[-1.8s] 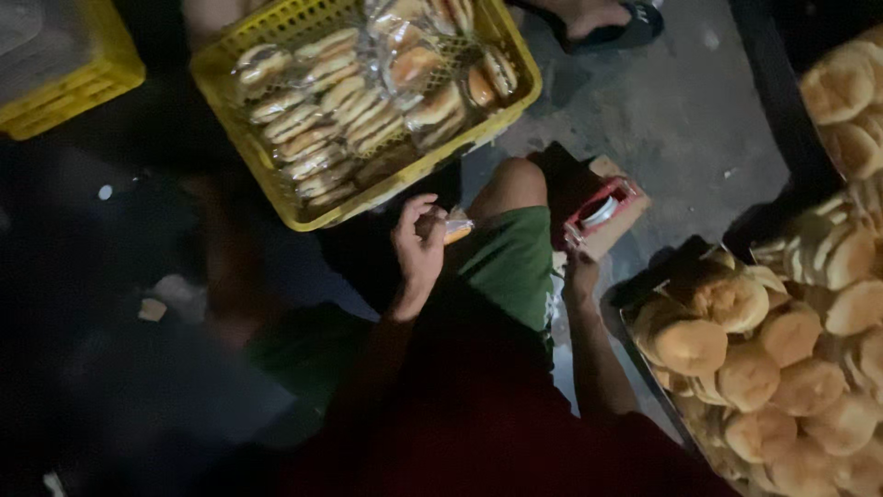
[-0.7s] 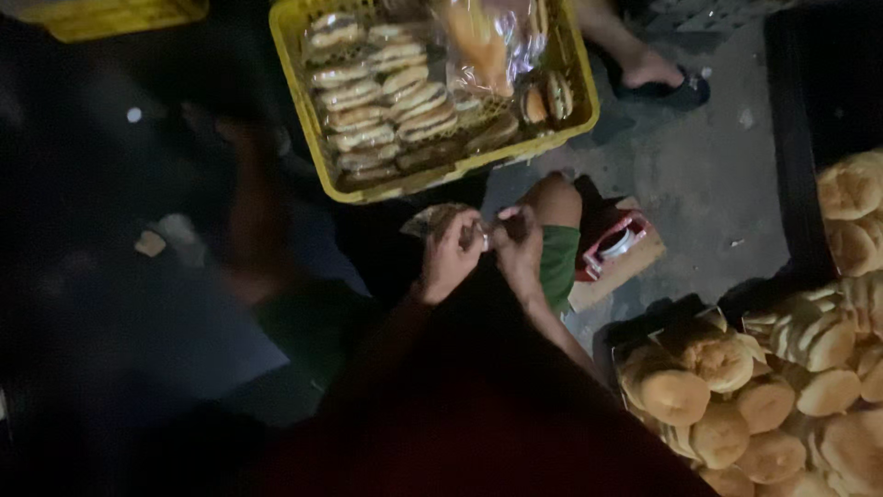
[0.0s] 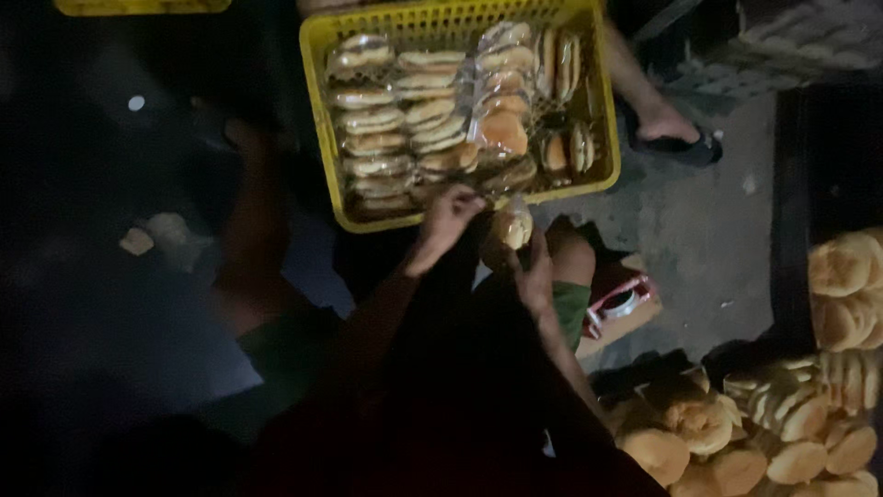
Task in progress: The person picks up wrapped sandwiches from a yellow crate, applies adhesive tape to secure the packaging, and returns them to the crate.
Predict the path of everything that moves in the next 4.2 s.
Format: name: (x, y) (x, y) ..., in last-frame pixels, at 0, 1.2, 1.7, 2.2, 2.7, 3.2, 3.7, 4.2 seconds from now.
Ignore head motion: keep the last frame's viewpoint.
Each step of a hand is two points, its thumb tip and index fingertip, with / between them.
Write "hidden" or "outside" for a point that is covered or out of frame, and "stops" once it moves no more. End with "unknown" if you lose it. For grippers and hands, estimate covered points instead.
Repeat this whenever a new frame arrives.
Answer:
plastic-wrapped sandwich bun: (510, 229) hidden (451, 170) stops
plastic-wrapped sandwich bun: hidden (467, 255) (453, 305) (441, 312) (455, 307) (458, 324) (470, 318) (489, 294)
left hand: (474, 205)/(467, 192) (428, 244)/(448, 211) (471, 294)/(470, 261) (463, 299)/(461, 277) (433, 281)/(447, 278) (465, 290)/(453, 272) (472, 277)/(478, 277) (487, 280)/(483, 272)
right hand: (506, 242)/(527, 213) (501, 217)/(489, 225) (525, 271)/(528, 260) (508, 264)/(510, 254) (484, 266)/(477, 283) (470, 297)/(470, 288) (483, 282)/(483, 279) (502, 283)/(503, 276)

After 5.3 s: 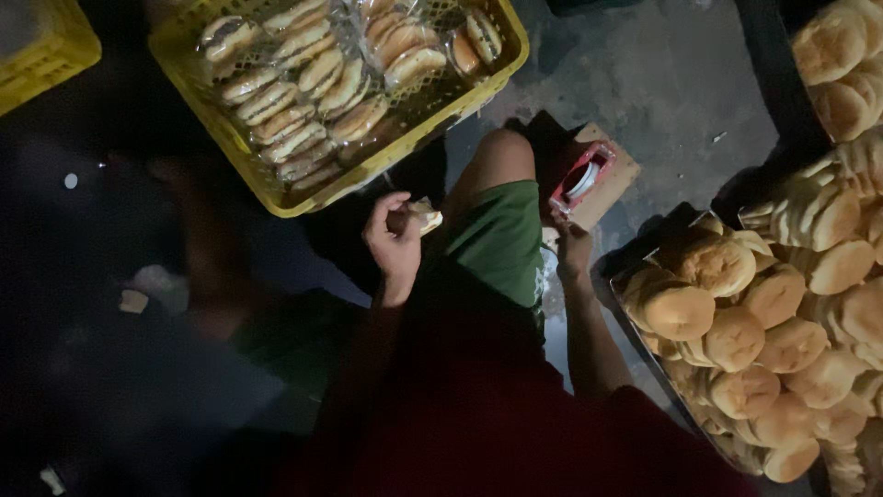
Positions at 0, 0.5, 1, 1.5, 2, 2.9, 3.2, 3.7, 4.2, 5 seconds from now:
plastic-wrapped sandwich bun: (418, 220) (413, 221) (398, 209) (418, 132) (339, 107) (351, 109) stops
plastic-wrapped sandwich bun: hidden hidden (288, 78) (315, 84) (268, 56) (371, 211) (354, 231) (351, 256) (365, 248) (372, 223)
left hand: (412, 212)/(407, 196) (418, 207)/(405, 189) (394, 203)/(386, 186) (329, 108)/(316, 99) (230, 74)/(234, 63) (322, 216)/(322, 174) (339, 210)/(326, 189) (369, 244)/(361, 226) (337, 200)/(345, 196) (372, 196)/(366, 196)
right hand: (560, 216)/(556, 220) (453, 224)/(451, 216) (394, 201)/(401, 185) (420, 151)/(420, 128) (326, 131)/(314, 93) (381, 165)/(370, 169) (378, 175)/(373, 196) (379, 185)/(357, 193) (374, 204)/(370, 203) (384, 200)/(386, 192)

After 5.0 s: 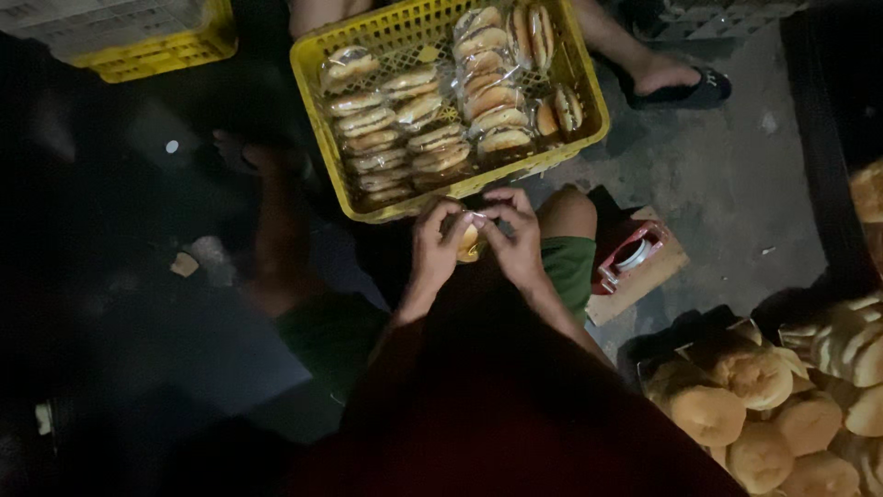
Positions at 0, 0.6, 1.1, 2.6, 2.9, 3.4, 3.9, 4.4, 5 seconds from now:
plastic-wrapped sandwich bun: (469, 237) (500, 244) (508, 238) (522, 183) (499, 164) (439, 139) (432, 122) stops
plastic-wrapped sandwich bun: (419, 109) (419, 109) (419, 109) (419, 109) (410, 94) (399, 84) (447, 197) (453, 237) (450, 251)
left hand: (467, 215)/(460, 215) (494, 230)/(487, 214) (504, 226)/(501, 208) (484, 164)/(486, 165) (401, 100)/(393, 84) (356, 102)/(361, 101) (434, 192)/(430, 165) (401, 198)/(428, 200) (439, 206)/(445, 202)
right hand: (478, 221)/(482, 214) (640, 275)/(636, 276) (619, 276)/(612, 283) (518, 197)/(527, 179) (503, 174)/(509, 151) (436, 128)/(437, 112) (471, 150)/(468, 171) (481, 190)/(480, 215) (462, 218)/(457, 211)

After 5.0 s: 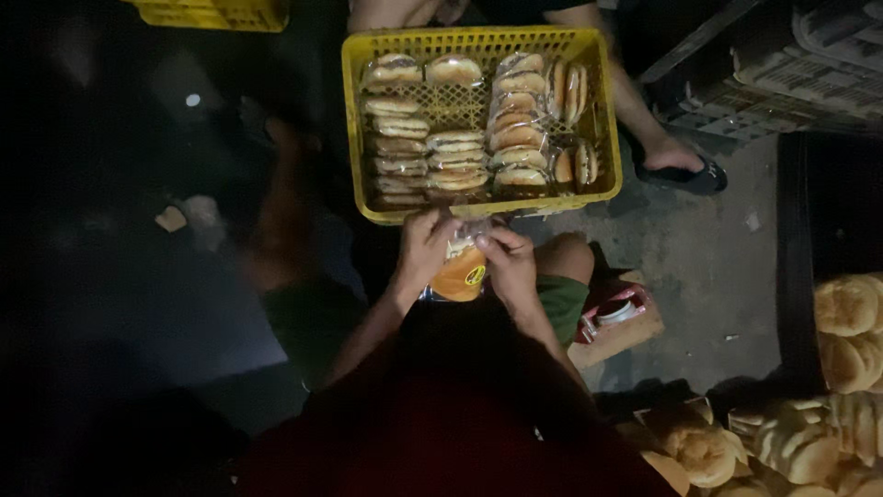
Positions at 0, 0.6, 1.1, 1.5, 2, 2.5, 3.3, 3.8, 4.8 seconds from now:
plastic-wrapped sandwich bun: (459, 269) (469, 270) (473, 247) (477, 241) (516, 256) (534, 268) (503, 275) (514, 225) (431, 103)
left hand: (459, 223)/(465, 220) (476, 231)/(473, 220) (477, 230)/(467, 210) (473, 225)/(468, 216) (513, 248)/(509, 235) (531, 265)/(531, 249) (516, 272)/(521, 251) (499, 221)/(504, 217) (407, 194)/(402, 198)
right hand: (479, 240)/(475, 232) (489, 238)/(495, 235) (489, 232)/(485, 227) (491, 234)/(493, 228) (577, 265)/(578, 260) (607, 329)/(600, 336) (534, 284)/(549, 270) (605, 272)/(607, 275) (607, 251)/(622, 248)

